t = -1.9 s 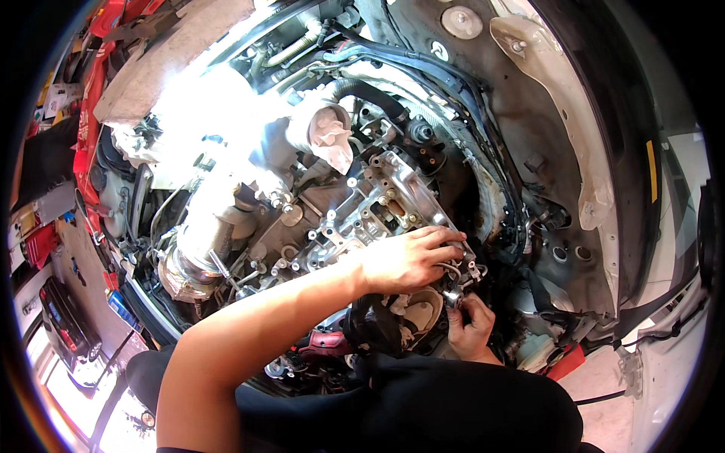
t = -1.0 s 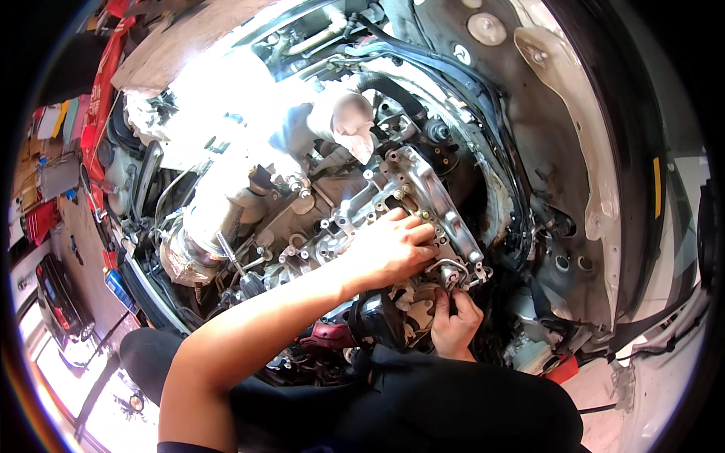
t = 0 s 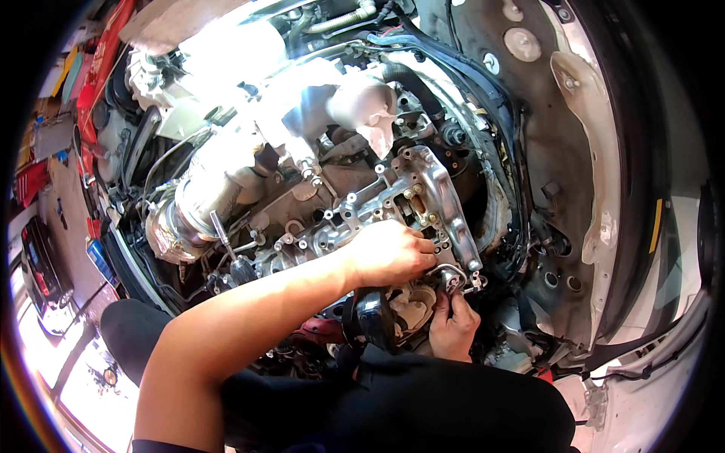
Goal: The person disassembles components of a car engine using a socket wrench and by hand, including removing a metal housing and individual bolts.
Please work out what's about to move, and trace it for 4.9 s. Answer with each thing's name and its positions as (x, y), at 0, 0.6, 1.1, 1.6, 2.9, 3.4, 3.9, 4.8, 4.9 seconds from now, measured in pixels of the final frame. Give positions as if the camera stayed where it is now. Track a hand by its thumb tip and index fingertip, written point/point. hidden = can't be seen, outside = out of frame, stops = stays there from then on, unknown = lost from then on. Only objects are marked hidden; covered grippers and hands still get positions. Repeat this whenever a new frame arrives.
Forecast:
socket wrench: (452, 284) (453, 281) (447, 286) (435, 283) (442, 286) (445, 282) (447, 280) (446, 303) (473, 317)
left hand: (418, 272)/(424, 261) (419, 271)/(426, 262) (425, 278)/(416, 273) (416, 268)/(412, 245) (426, 268)/(426, 257) (425, 268)/(431, 261) (425, 268)/(429, 261) (428, 277)/(420, 265) (433, 282)/(420, 272)
right hand: (439, 292)/(444, 285) (436, 286)/(436, 290) (431, 291)/(440, 280) (421, 290)/(432, 275) (427, 289)/(441, 276) (427, 284)/(445, 270) (420, 289)/(424, 280) (434, 308)/(444, 289) (457, 320)/(462, 299)

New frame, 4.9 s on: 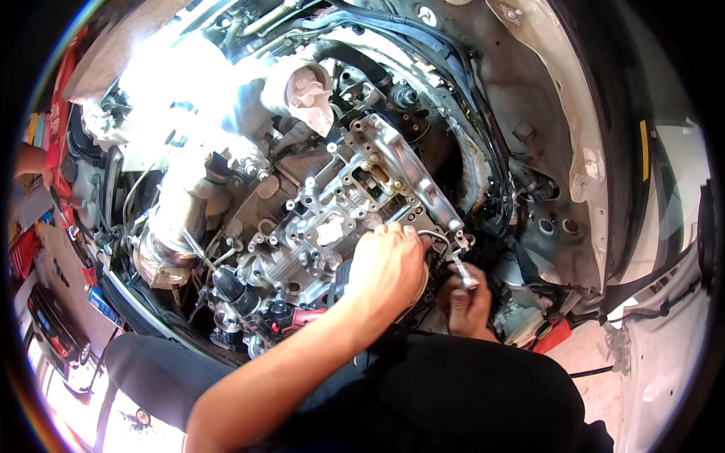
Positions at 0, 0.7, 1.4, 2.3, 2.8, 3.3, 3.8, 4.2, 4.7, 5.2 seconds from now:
socket wrench: (467, 281) (434, 235) (430, 233) (438, 233) (446, 193) (442, 185) (442, 227) (454, 267) (431, 256) (454, 244)
left hand: (416, 251)/(401, 244) (419, 269)/(413, 267) (420, 272)/(417, 267) (420, 268)/(418, 261) (422, 267)/(418, 265) (422, 271)/(421, 268) (422, 265)/(417, 259) (412, 254)/(408, 246) (392, 243)/(395, 212) (384, 234)/(396, 215)
right hand: (449, 287)/(451, 263) (435, 247)/(437, 226) (432, 245)/(435, 218) (440, 235)/(431, 212) (434, 230)/(427, 223) (435, 228)/(423, 220) (439, 229)/(424, 226) (447, 285)/(443, 256) (419, 268)/(427, 248) (445, 265)/(433, 243)

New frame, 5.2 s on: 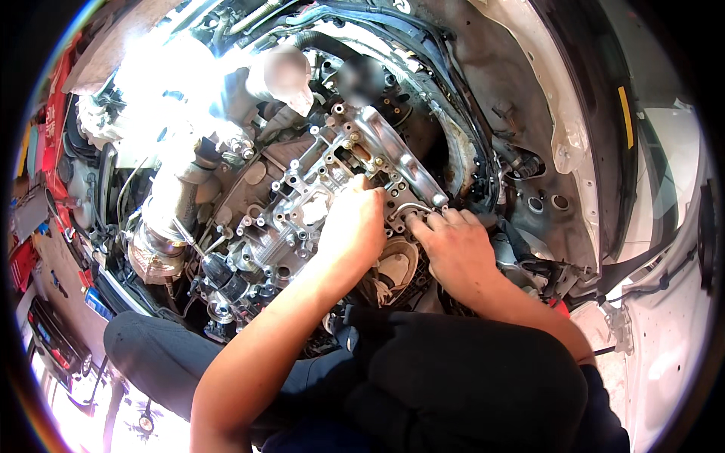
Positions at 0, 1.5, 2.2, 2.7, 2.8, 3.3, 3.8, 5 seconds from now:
socket wrench: (442, 224) (383, 232) (377, 232) (373, 232) (372, 232) (370, 231) (318, 232) (422, 213)
left hand: (370, 214)/(381, 195) (367, 225)/(366, 195) (378, 203)/(376, 187) (377, 209)/(383, 190) (377, 213)/(388, 198) (373, 211)/(377, 203) (284, 271)/(274, 250) (404, 217)/(403, 230)
right hand: (432, 242)/(419, 221) (398, 226)/(392, 239) (395, 227)/(394, 234) (384, 229)/(390, 238) (380, 234)/(389, 240) (394, 224)/(400, 214) (398, 227)/(400, 216) (428, 213)/(418, 195)

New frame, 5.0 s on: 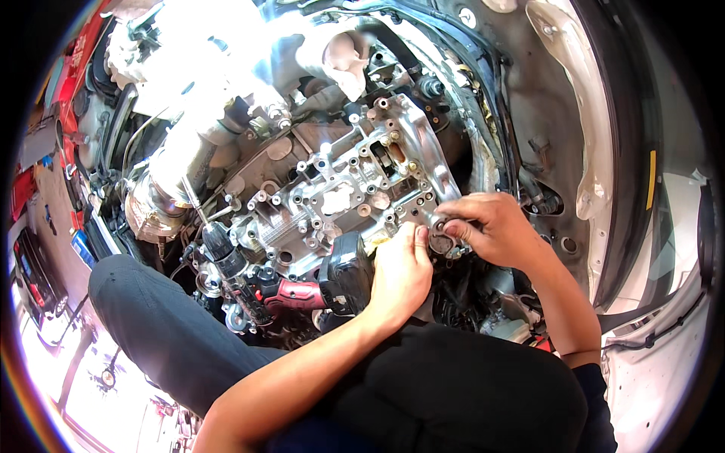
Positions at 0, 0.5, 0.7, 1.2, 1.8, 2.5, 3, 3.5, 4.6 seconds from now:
socket wrench: (443, 226) (433, 224) (431, 225) (430, 228) (438, 225) (433, 222) (435, 222) (437, 216) (448, 176)
right hand: (449, 228)/(442, 208) (440, 228)/(436, 216) (443, 219)/(434, 209) (440, 214)/(438, 209) (444, 231)/(444, 226) (447, 225)/(439, 212) (450, 234)/(451, 228) (448, 219)/(448, 215) (440, 221)/(422, 209)

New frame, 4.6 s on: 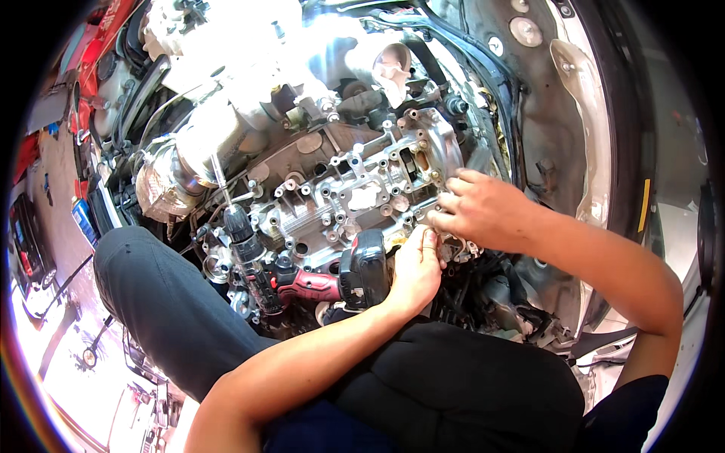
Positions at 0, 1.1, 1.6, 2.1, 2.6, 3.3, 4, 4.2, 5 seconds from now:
socket wrench: (464, 187) (406, 177) (368, 202) (368, 202) (368, 202) (368, 202) hidden hidden hidden
left hand: (432, 230)/(441, 240) (315, 267)/(326, 249) (314, 270)/(306, 241) (418, 248)/(420, 198) (413, 233)/(418, 200) (402, 235)/(413, 199) (411, 252)/(398, 201) (405, 253)/(393, 202) (427, 240)/(422, 209)
right hand: (454, 227)/(439, 214) (365, 241)/(335, 225) (332, 243)/(327, 239) (438, 268)/(447, 262) (422, 242)/(412, 247) (404, 247)/(402, 246) (472, 230)/(468, 220) (467, 219)/(457, 208) (465, 209)/(456, 203)

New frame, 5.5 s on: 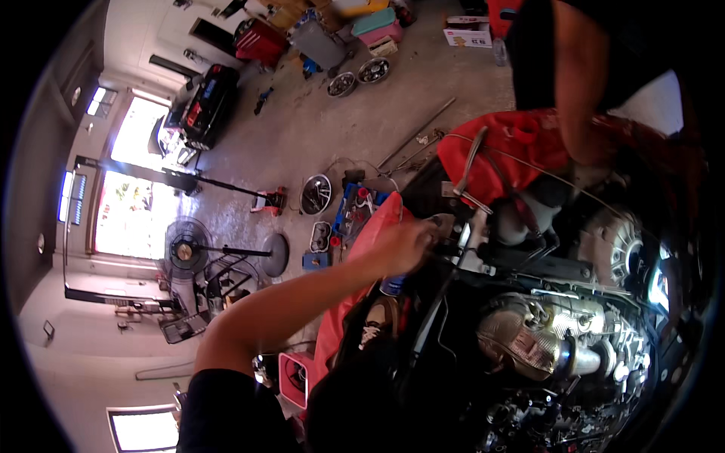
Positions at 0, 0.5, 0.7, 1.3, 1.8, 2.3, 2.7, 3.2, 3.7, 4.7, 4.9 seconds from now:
left hand: (432, 239)/(435, 227) (349, 236)/(348, 227) (359, 243)/(360, 236) (364, 260)/(367, 257) (371, 261)/(372, 250) (374, 259)/(374, 250) (373, 253)/(375, 256) stops
right hand: outside (624, 338)/(619, 318) (619, 370)/(617, 357) (490, 176)/(487, 165) (317, 140)/(318, 133) (294, 146)/(294, 137) (286, 155)/(286, 144) (282, 162)/(283, 149) (284, 175)/(284, 159) (318, 214)/(315, 199) (311, 205)/(308, 193)

